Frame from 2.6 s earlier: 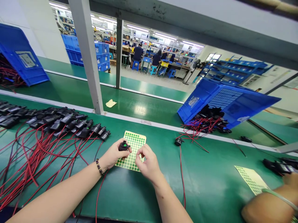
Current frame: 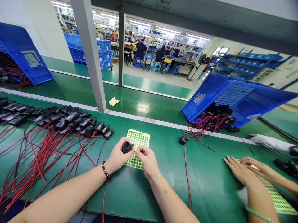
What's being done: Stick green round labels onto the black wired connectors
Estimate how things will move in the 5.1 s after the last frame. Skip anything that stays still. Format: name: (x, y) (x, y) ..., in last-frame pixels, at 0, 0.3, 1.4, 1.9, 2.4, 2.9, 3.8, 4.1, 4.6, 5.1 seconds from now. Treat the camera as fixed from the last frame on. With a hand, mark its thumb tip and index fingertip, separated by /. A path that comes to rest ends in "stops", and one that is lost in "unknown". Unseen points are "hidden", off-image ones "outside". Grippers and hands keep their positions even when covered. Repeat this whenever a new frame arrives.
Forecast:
black connector with red wire: (127, 147) (130, 148) (133, 152) (133, 153) (133, 152) (129, 155) (58, 111) hidden hidden hidden
black connector with red wire: hidden hidden hidden hidden hidden hidden (180, 131) (180, 131) (172, 132) (165, 134)
left hand: (134, 149)/(131, 146) (136, 152)/(135, 147) (133, 156)/(138, 151) (131, 157)/(137, 152) (133, 157)/(137, 151) (126, 161)/(132, 150) (68, 110)/(65, 107) (119, 132)/(121, 125) (127, 152)/(132, 146) (127, 149)/(129, 145)
right hand: (135, 151)/(137, 153) (140, 149)/(141, 154) (137, 156)/(137, 150) (135, 157)/(136, 148) (137, 157)/(136, 147) (133, 157)/(131, 149) (134, 153)/(134, 152) (138, 153)/(136, 154) (166, 122)/(172, 120) (165, 134)/(163, 133)

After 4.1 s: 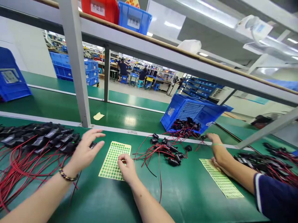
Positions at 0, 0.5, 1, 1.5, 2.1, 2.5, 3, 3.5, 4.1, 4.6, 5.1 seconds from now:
black connector with red wire: (155, 138) (149, 140) (144, 142) (100, 154) (102, 152) (103, 150) (109, 155) (109, 155) (110, 156) (112, 158) (110, 156)
left hand: (101, 141)/(103, 136) (109, 163)/(114, 157) (109, 160)/(111, 156) (107, 148)/(111, 151) (109, 157)/(108, 153) (112, 155)/(111, 149) (114, 160)/(115, 154) (113, 162)/(116, 155) (111, 164)/(115, 156) (111, 165)/(116, 158) (111, 162)/(115, 155)
right hand: (119, 162)/(117, 162) (144, 132)/(149, 129) (145, 143)/(143, 142) (117, 145)/(116, 141) (120, 142)/(120, 144) (122, 145)/(122, 148) (115, 157)/(115, 160) (116, 159)/(114, 161) (115, 160)/(117, 159) (115, 163)/(118, 156) (114, 160)/(117, 154)

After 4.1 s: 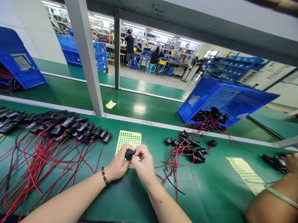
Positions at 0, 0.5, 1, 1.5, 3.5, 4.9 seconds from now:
black connector with red wire: hidden hidden hidden hidden (126, 153) (120, 148)
left hand: (129, 159)/(133, 152) (129, 160)/(135, 154) (129, 158)/(133, 151) (126, 158)/(131, 149) (131, 150)/(132, 156) (125, 148)/(126, 147)
right hand: (134, 157)/(136, 157) (134, 160)/(137, 153) (132, 157)/(135, 150) (131, 153)/(131, 149) (135, 149)/(138, 136) (134, 138)/(133, 139)

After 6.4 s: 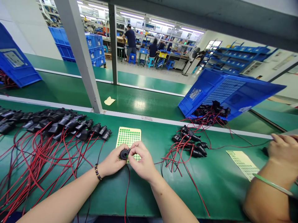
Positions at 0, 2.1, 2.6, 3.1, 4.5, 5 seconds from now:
black connector with red wire: (124, 154) (127, 149) (50, 110) (40, 111) hidden hidden
left hand: (126, 158)/(129, 155) (127, 158)/(129, 146) (54, 113)/(51, 107) (39, 105)/(39, 104) (131, 148)/(128, 148) (129, 145)/(126, 147)

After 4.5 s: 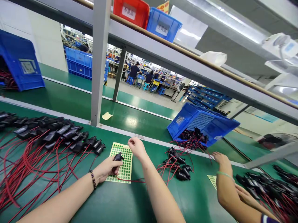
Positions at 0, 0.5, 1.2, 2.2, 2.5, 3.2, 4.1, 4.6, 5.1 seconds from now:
black connector with red wire: (117, 160) (117, 159) (121, 164) (122, 165) (122, 167) (122, 167) (72, 133) (37, 118) hidden
left hand: (124, 163)/(120, 163) (122, 160)/(119, 163) (127, 167)/(126, 163) (121, 169)/(125, 164) (121, 170)/(125, 168) (121, 171)/(126, 168) (77, 136)/(73, 131) (43, 118)/(36, 119) (48, 114)/(48, 113)
right hand: (128, 145)/(126, 144) (124, 146)/(122, 148) (127, 165)/(127, 169) (128, 167)/(127, 170) (126, 170)/(129, 165) (124, 171)/(127, 166) (130, 161)/(130, 159) (127, 162)/(127, 165) (126, 163)/(126, 166)

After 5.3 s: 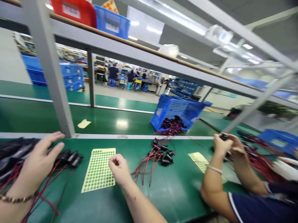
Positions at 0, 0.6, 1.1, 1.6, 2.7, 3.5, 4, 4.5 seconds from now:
black connector with red wire: hidden (157, 144) (158, 144) (93, 164) (94, 164) (100, 168) stops
left hand: (60, 144)/(64, 136) (100, 164)/(103, 164) unknown
right hand: (112, 162)/(110, 163) (160, 145)/(160, 144) (154, 147)/(157, 142) (95, 164)/(99, 153) (103, 150)/(101, 152) (105, 166)/(105, 170) stops

